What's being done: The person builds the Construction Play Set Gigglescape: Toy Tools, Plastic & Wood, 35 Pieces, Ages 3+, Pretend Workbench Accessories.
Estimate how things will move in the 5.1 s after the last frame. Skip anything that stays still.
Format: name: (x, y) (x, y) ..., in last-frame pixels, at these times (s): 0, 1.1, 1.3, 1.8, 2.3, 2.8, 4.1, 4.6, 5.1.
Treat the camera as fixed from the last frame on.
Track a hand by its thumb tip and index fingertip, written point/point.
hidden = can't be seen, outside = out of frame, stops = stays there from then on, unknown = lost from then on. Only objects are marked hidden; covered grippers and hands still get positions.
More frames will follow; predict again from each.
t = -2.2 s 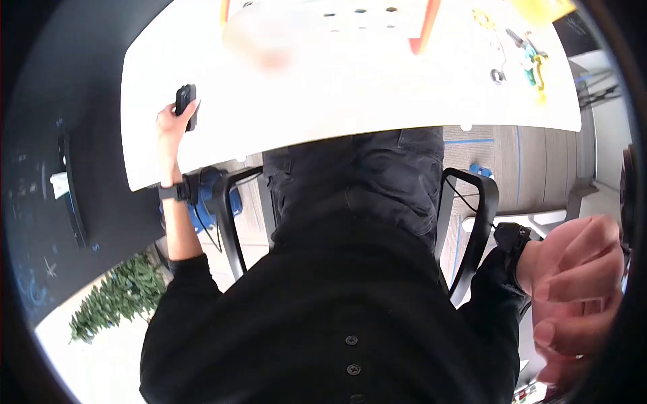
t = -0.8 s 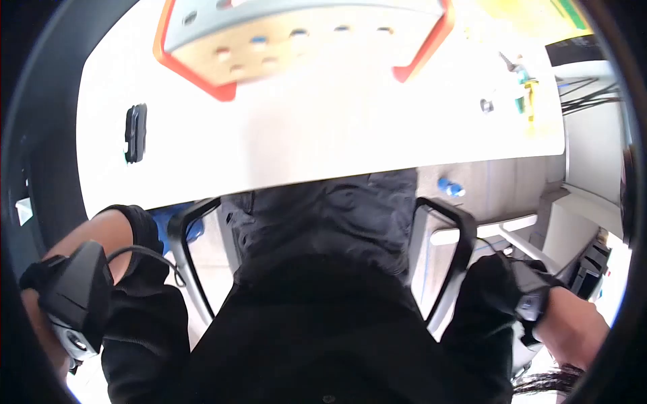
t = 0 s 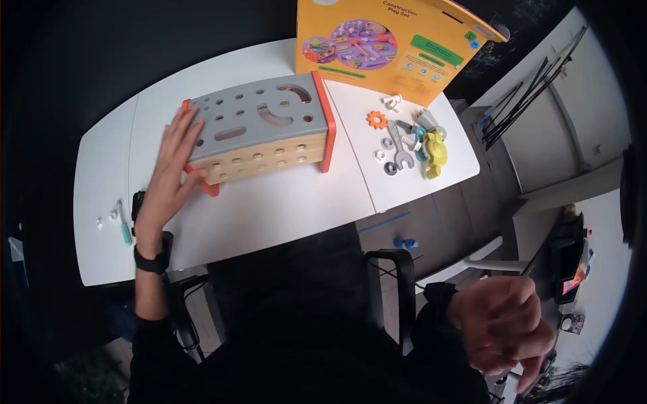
left hand: (210, 166)/(205, 121) (216, 159)/(213, 121) (216, 158)/(214, 123) (224, 156)/(225, 122) (225, 158)/(225, 122) (218, 163)/(217, 127) (224, 179)/(217, 141) (221, 194)/(217, 147) (222, 193)/(217, 147)
right hand: (505, 368)/(521, 384) (369, 213)/(373, 202) (368, 209)/(376, 205) (363, 209)/(376, 209) (360, 207)/(369, 202) (369, 202)/(377, 202) (358, 213)/(354, 194) (351, 214)/(353, 195) (355, 211)/(359, 202)

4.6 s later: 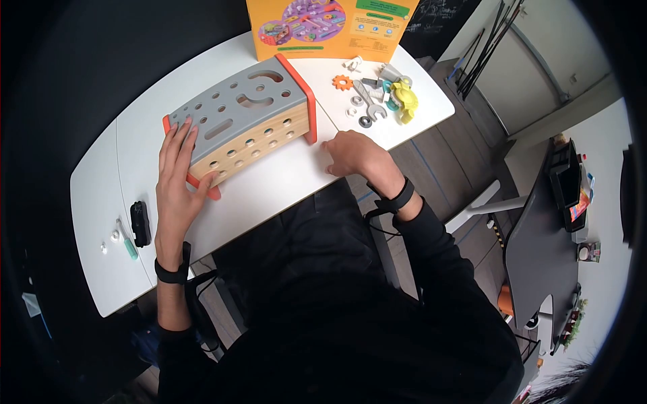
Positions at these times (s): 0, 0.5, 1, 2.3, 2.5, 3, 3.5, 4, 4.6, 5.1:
orange toy gear: (342, 83) (342, 83) (342, 83) (342, 83) (342, 83) (334, 111) stops
right hand: (334, 168)/(333, 151) (338, 164)/(340, 156) (336, 156)/(337, 143) (362, 87)/(356, 80) (351, 92)/(348, 85) (345, 115)/(334, 110) (372, 127)/(366, 115) (380, 121)/(381, 107) (351, 75)/(344, 59) (350, 81)/(342, 71)

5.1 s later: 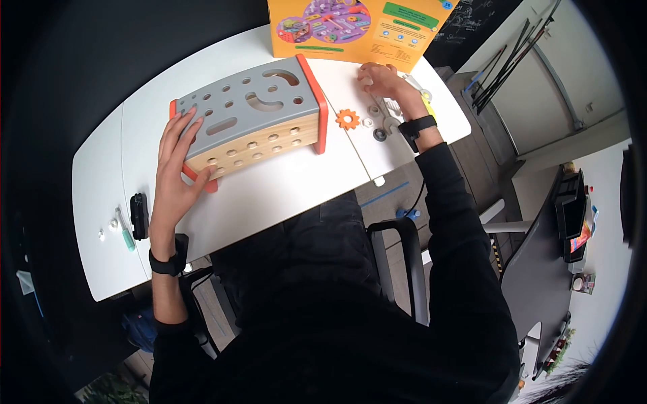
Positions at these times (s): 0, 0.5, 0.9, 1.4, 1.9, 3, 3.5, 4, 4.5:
white toy bolt: hidden (381, 75) (378, 84) (377, 78) (380, 84) (325, 89) (361, 99) (352, 113) (294, 190)
right hand: (367, 88)/(359, 76) (381, 79)/(373, 68) (405, 90)/(398, 84) (376, 82)/(372, 73) (380, 86)/(372, 79) (330, 93)/(324, 85) (366, 106)/(362, 97) (352, 121)/(351, 101) (319, 183)/(309, 168)

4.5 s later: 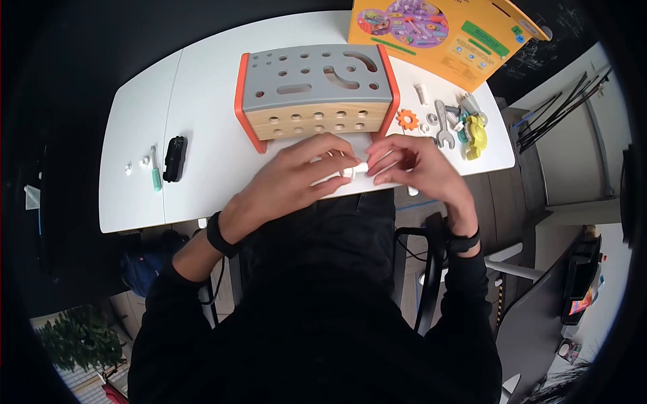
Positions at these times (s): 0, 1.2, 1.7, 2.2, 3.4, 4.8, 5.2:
wooden toy workbench: (316, 94) (316, 94) (316, 94) (316, 94) (321, 92) (337, 114) (338, 111)
orange toy gear: (407, 120) hidden (406, 133) (408, 134) (406, 144) hidden hidden
white toy bolt: (354, 170) (273, 183) (294, 171) (285, 170) hidden (234, 151) (247, 122)
white toy nut: (425, 127) hidden hidden hidden (392, 151) (326, 126) (302, 125)
left hand: (344, 183)/(356, 163) (289, 179)/(297, 166) (296, 176)/(312, 167) (289, 175)/(301, 166) (269, 145)/(251, 152) (259, 105)/(247, 146) (259, 120)/(263, 112)
right hand: (379, 170)/(373, 153) (411, 124)/(412, 110) (411, 131)/(409, 118) (413, 131)/(412, 120) (396, 157)/(388, 142) (332, 124)/(334, 118) (305, 120)/(306, 111)

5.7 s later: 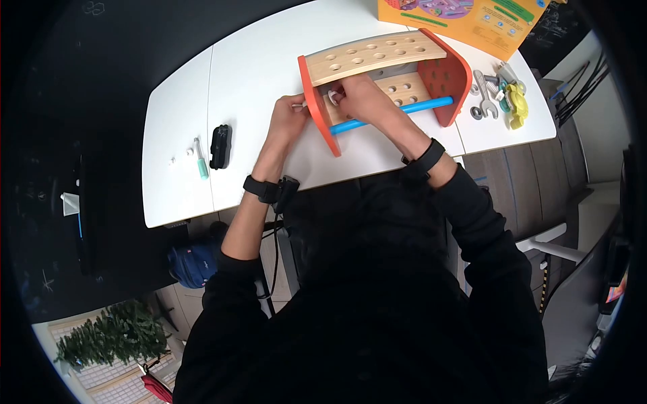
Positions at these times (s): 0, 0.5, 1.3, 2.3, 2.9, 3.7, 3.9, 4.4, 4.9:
wooden toy workbench: (382, 84) (382, 84) (382, 84) (382, 84) (382, 84) (375, 73) (361, 68) (349, 74) (347, 73)
white toy bolt: (301, 105) (313, 104) (315, 105) (315, 104) hidden hidden hidden hidden hidden
left hand: (313, 105)/(319, 100) (308, 104)/(315, 97) (312, 100)/(314, 100) (309, 102)/(312, 101) (309, 100)/(316, 100) (310, 74)/(309, 66) (309, 90)/(285, 52) (320, 104)/(292, 65) (313, 94)/(292, 65)
right hand: (337, 89)/(333, 81) (338, 97)/(325, 83) (340, 99)/(324, 93) (345, 106)/(335, 99) (334, 112)/(324, 98) (440, 44)/(435, 54) (431, 79)/(425, 47) (419, 104)/(415, 81) (433, 99)/(417, 71)

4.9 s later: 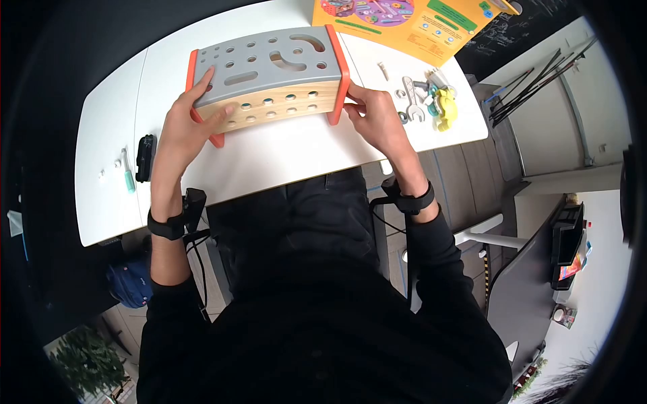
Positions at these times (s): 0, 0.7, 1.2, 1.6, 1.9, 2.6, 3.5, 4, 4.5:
orange toy gear: (377, 110) (377, 110) (377, 110) (377, 110) (377, 110) (377, 110) (377, 109) (371, 123) (295, 134)
white toy bolt: (383, 71) (383, 71) (383, 71) (380, 72) (381, 71) (385, 69) (319, 120) (266, 167) (272, 160)
left hand: (233, 103)/(215, 72) (260, 41)/(250, 27) (260, 39)/(250, 26) (261, 39)/(250, 27) (260, 39)/(249, 27) (263, 37)/(256, 24) (297, 150)/(300, 130) (284, 177)/(285, 163) (289, 173)/(283, 159)
right hand: (355, 105)/(341, 78) (386, 77)/(381, 64) (386, 86)/(386, 86) (382, 81)/(384, 81) (381, 80)/(385, 85) (398, 83)/(394, 69) (378, 112)/(372, 91) (371, 128)/(372, 114) (294, 148)/(283, 130)

